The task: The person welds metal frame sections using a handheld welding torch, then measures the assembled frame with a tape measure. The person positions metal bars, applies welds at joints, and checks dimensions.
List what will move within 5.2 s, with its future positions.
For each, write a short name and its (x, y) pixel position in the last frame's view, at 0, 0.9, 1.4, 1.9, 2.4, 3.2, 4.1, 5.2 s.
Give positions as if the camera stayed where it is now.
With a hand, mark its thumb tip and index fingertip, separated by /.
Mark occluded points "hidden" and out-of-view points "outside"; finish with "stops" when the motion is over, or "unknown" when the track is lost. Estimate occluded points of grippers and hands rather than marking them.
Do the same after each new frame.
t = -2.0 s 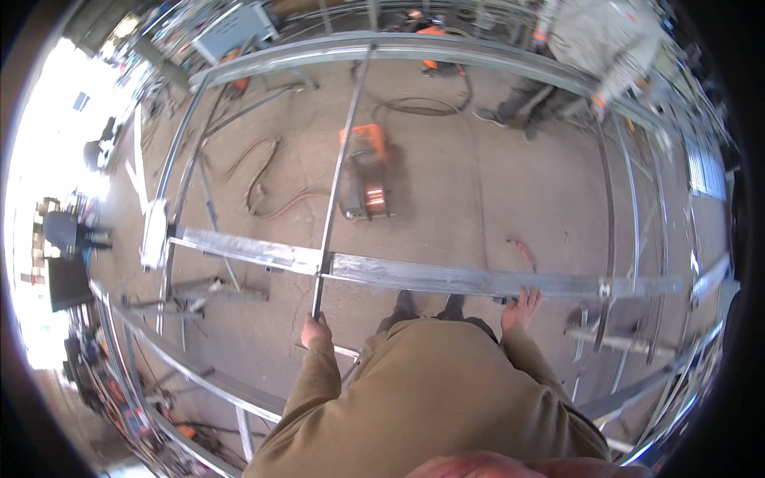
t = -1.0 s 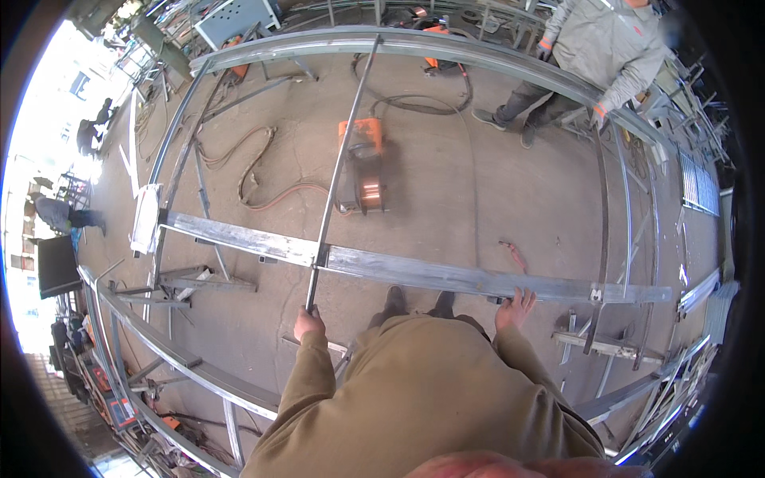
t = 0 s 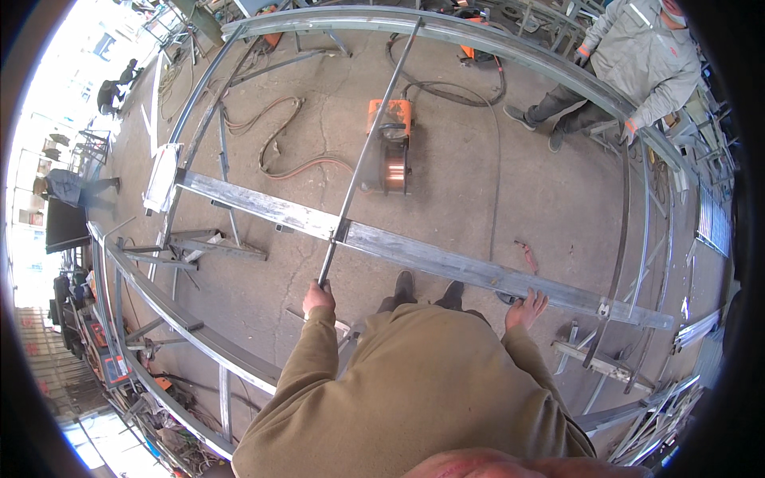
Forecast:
left hand: (327, 281)/(320, 286) (327, 281)/(319, 286) (324, 280)/(315, 282) (321, 279)/(312, 280) (323, 280)/(315, 282) (326, 280)/(318, 286) (316, 279)/(299, 274) (440, 302)/(430, 299)
right hand: (519, 303)/(530, 289) (518, 302)/(530, 290) (516, 303)/(527, 290) (514, 303)/(523, 292) (516, 302)/(522, 295) (519, 302)/(526, 293) (540, 306)/(545, 301) (577, 369)/(572, 359)

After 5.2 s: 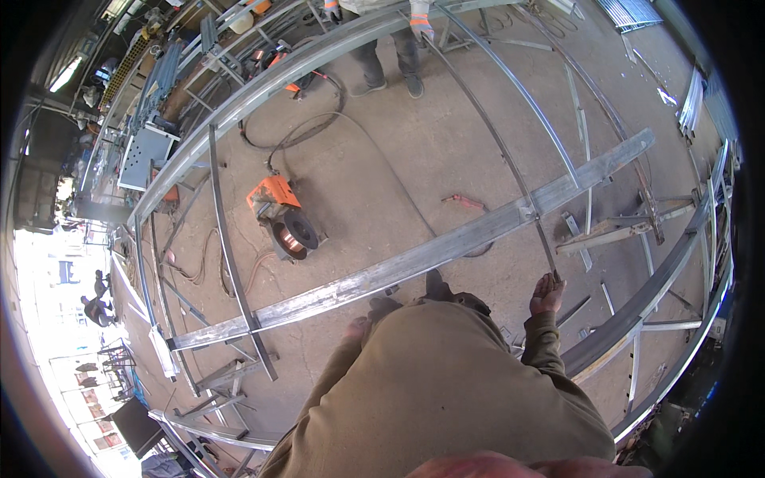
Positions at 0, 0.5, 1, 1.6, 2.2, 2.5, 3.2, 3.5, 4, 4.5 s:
left hand: (372, 319)/(369, 319) (374, 322)/(370, 322) (376, 320)/(372, 321) (368, 325)/(366, 323) (344, 354)/(345, 353) (310, 372)/(318, 369) (281, 348)/(281, 349) (283, 349)/(287, 352) stops
right hand: (566, 280)/(555, 273) (566, 281)/(556, 273) (568, 279)/(558, 270) (545, 274)/(550, 270) (445, 288)/(448, 285) (400, 275)/(409, 278) (374, 253)/(386, 244) (373, 256)/(383, 246) (374, 256)/(379, 246) (373, 257)/(383, 252)

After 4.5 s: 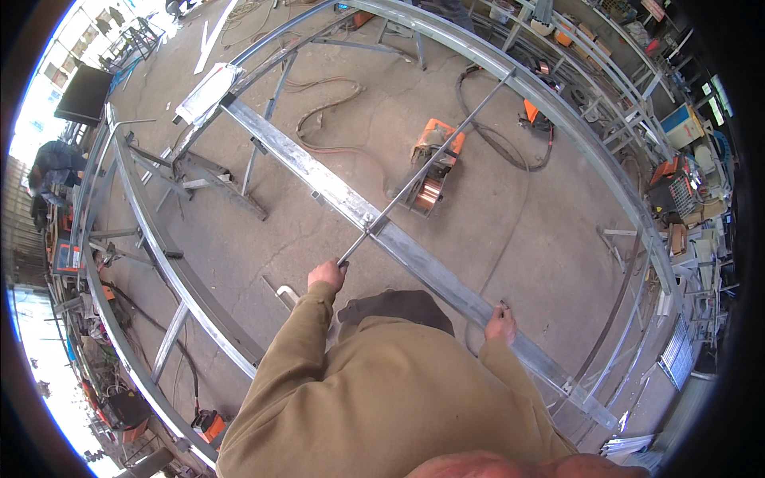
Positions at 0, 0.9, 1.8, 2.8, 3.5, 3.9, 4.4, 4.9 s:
green and black tape measure: hidden hidden (479, 6) (433, 32) (483, 244) (535, 356) (541, 368) (538, 396)
left hand: (347, 265)/(339, 267) (348, 265)/(340, 267) (342, 274)/(335, 274) (347, 283)/(343, 280) (438, 244)/(438, 249) (512, 322)/(516, 328) (520, 341)/(525, 346) (516, 351)/(518, 354)
right hand: (500, 308)/(501, 310) (501, 308)/(504, 309) (484, 93)/(497, 85) (434, 43)/(449, 37) (467, 267)/(485, 256) (509, 362)/(524, 351) (526, 365)/(525, 356) (521, 396)/(514, 392)

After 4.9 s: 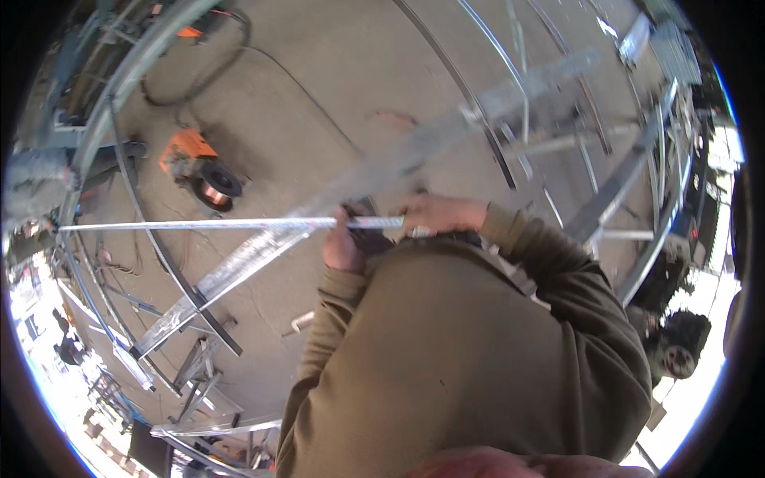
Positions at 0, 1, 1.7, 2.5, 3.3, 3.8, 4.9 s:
green and black tape measure: (404, 222) (529, 191) stops
left hand: (339, 211)/(351, 203) (420, 195)/(424, 196) stops
right hand: (404, 231)/(402, 226) (519, 197)/(518, 199) stops

